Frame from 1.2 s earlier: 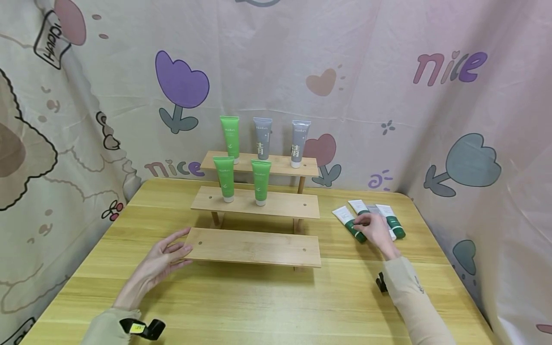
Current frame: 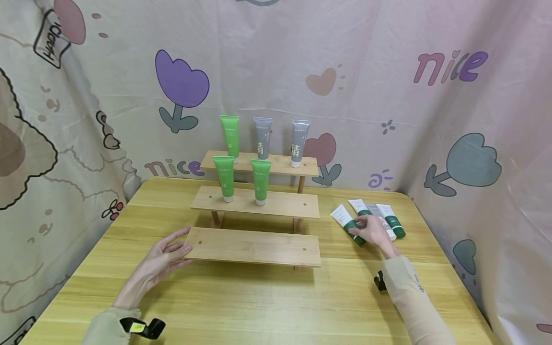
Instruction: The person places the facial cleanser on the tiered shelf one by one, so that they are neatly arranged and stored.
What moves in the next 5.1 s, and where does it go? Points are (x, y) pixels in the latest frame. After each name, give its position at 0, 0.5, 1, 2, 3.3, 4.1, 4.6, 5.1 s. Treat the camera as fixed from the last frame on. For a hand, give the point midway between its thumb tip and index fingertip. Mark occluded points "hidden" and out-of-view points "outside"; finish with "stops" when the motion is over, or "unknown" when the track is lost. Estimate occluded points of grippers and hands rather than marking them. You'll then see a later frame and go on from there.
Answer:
white and dark green cleanser tube: (348, 222) (346, 219) (343, 209) (337, 194) (307, 185) (298, 186) stops
right hand: (348, 228) (346, 222) (343, 213) (333, 198) (303, 189) (294, 189) stops

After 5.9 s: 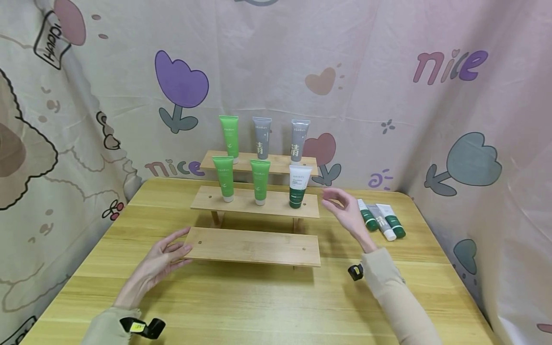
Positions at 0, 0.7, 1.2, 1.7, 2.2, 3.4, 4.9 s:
white and dark green cleanser tube: (366, 215) (366, 215) (366, 215) (366, 215) (363, 214) (363, 216) (358, 227)
right hand: (318, 198) (344, 208) (350, 213) (352, 216) (353, 219) (358, 220) (359, 226)

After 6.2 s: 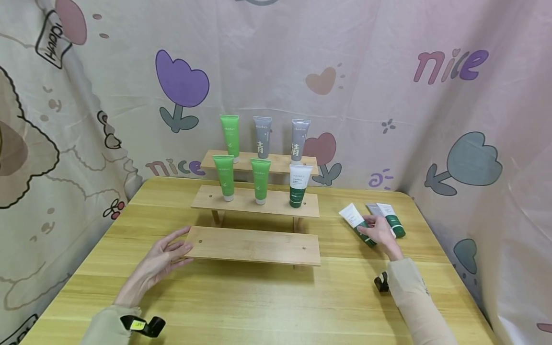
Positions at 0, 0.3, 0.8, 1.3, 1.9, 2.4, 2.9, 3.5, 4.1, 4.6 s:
white and dark green cleanser tube: (357, 223) (356, 222) (353, 218) (347, 216) (335, 215) (317, 216) (294, 217) (262, 221) (239, 224) (227, 225)
right hand: (357, 226) (355, 223) (349, 219) (342, 215) (332, 216) (313, 217) (289, 216) (257, 220) (233, 223) (220, 225)

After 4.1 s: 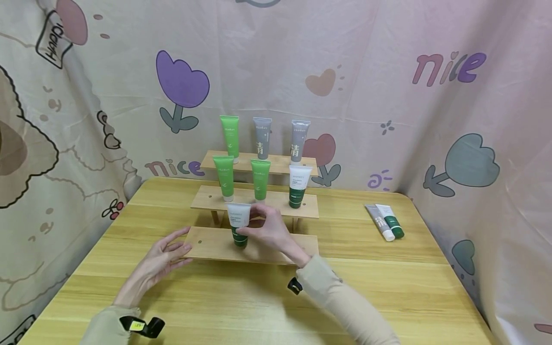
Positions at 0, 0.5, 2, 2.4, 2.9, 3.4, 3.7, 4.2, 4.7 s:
white and dark green cleanser tube: (239, 224) (227, 225) (221, 227) stops
right hand: (233, 223) (220, 226) (220, 228) (258, 226) (330, 218) (364, 222) (369, 226) stops

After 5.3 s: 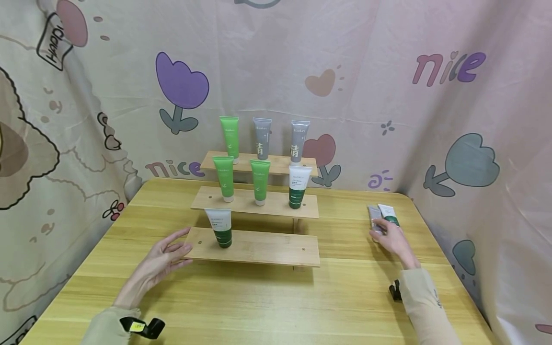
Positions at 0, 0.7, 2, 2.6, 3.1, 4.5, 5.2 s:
gray cleanser tube: (377, 221) (369, 226) (366, 229) (364, 228) (363, 226) (357, 213) (351, 208)
right hand: (369, 228) (365, 229) (366, 230) (365, 230) (365, 230) (356, 218) (349, 213)

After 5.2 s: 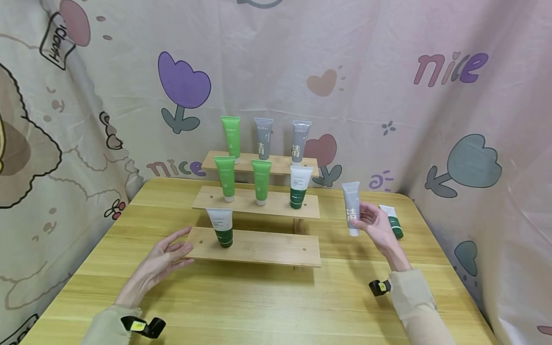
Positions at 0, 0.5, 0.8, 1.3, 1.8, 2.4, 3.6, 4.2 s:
gray cleanser tube: (352, 208) (346, 207) (338, 208) (321, 212) (303, 218) (280, 221) (257, 229) (256, 228)
right hand: (350, 213) (342, 214) (334, 215) (315, 219) (293, 222) (270, 225) (249, 233) (252, 232)

